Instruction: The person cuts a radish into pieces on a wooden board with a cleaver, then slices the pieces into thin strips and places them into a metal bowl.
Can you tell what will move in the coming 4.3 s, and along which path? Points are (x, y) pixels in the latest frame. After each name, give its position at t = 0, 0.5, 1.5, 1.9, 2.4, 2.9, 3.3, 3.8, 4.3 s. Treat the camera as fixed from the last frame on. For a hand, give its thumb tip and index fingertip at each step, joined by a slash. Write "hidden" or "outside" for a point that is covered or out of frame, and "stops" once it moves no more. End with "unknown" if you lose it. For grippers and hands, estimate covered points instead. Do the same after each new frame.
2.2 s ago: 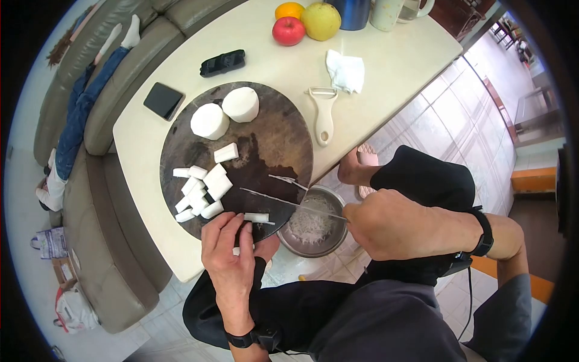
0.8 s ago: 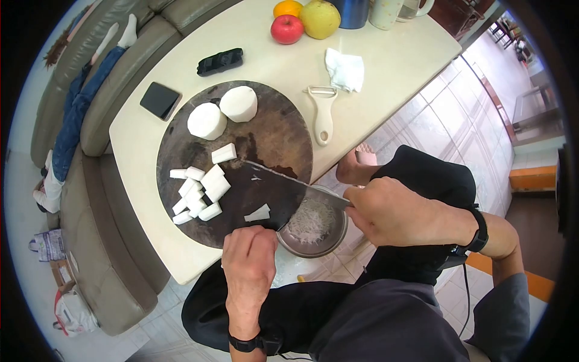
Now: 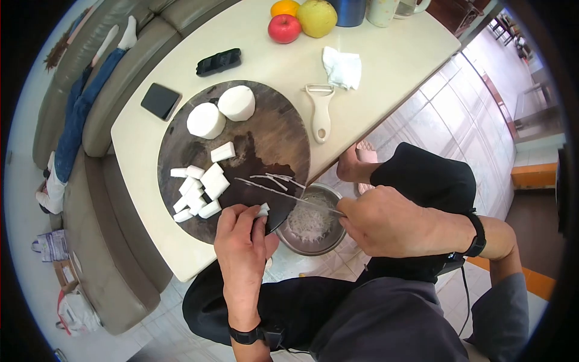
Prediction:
steel cleaver: (299, 200) (296, 199) (288, 220) (289, 224) (288, 217) (274, 224) (288, 224) (286, 218) (274, 226)
left hand: (260, 222)/(256, 210) (256, 233)/(255, 227) (272, 237)/(264, 221) (271, 239)/(269, 228) stops
right hand: (356, 228)/(358, 220) (357, 225)/(357, 214) (362, 236)/(356, 224) (363, 238)/(359, 227) (363, 233)/(352, 220) (344, 241)/(338, 230) (362, 240)/(358, 228) (358, 234)/(353, 224) (346, 237)/(340, 229)

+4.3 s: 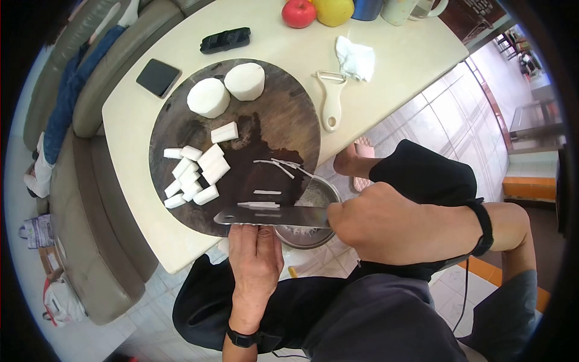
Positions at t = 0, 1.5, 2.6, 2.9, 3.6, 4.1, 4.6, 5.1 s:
steel cleaver: (280, 216) (277, 229) (268, 226) (269, 231) (289, 223) (332, 226) (315, 173) (304, 252)
thin radish slices: (259, 205) (255, 217) (248, 216) (252, 220) (264, 236) (272, 248) (266, 241) (267, 241)
bunch of thin radish strips: (283, 166) (283, 166) (283, 166) (283, 166) (283, 166) (283, 166) (283, 166) (262, 235)
left hand: (270, 233)/(268, 217) (267, 243)/(264, 230) (263, 244)/(260, 230) (265, 245)/(262, 233) (228, 251)/(238, 224) (254, 248)/(262, 231) (245, 241)/(254, 227) (237, 241)/(253, 229)
right hand: (357, 232)/(351, 223) (352, 242)/(344, 230) (345, 237)/(338, 226) (346, 242)/(340, 232) (338, 259)/(356, 270) (372, 258)/(380, 265) (366, 206)/(372, 199) (362, 264)/(365, 256)

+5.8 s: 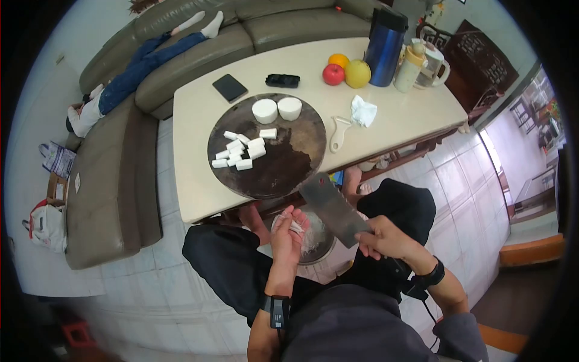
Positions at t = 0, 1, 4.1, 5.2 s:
steel cleaver: (335, 212) (361, 172) hidden hidden
left hand: (287, 214)/(291, 207) (236, 176)/(231, 168) unknown
right hand: (359, 238)/(367, 251) (381, 202)/(381, 212) unknown

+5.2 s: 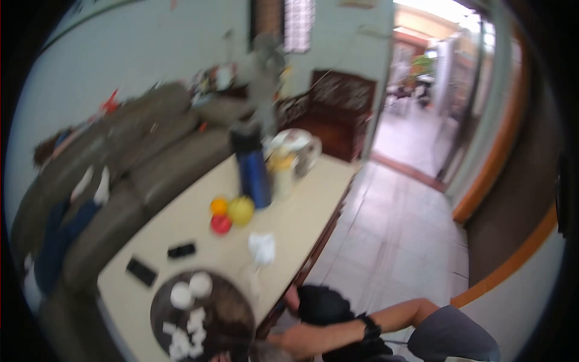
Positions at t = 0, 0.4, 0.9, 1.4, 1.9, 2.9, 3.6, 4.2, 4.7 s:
steel cleaver: hidden (245, 344) (234, 354) (233, 352) (236, 350) (225, 349) (244, 356) (232, 354) (242, 355)
left hand: (227, 355)/(223, 354) (229, 361)/(225, 358) outside/(224, 358) outside outside/(226, 361) outside outside outside outside
right hand: (290, 349)/(276, 341) (288, 346)/(282, 340) (280, 354)/(272, 344) (275, 347)/(272, 341) (276, 346)/(273, 340) (265, 351)/(263, 343) (283, 350)/(282, 343) (272, 353)/(271, 347) (284, 352)/(282, 345)

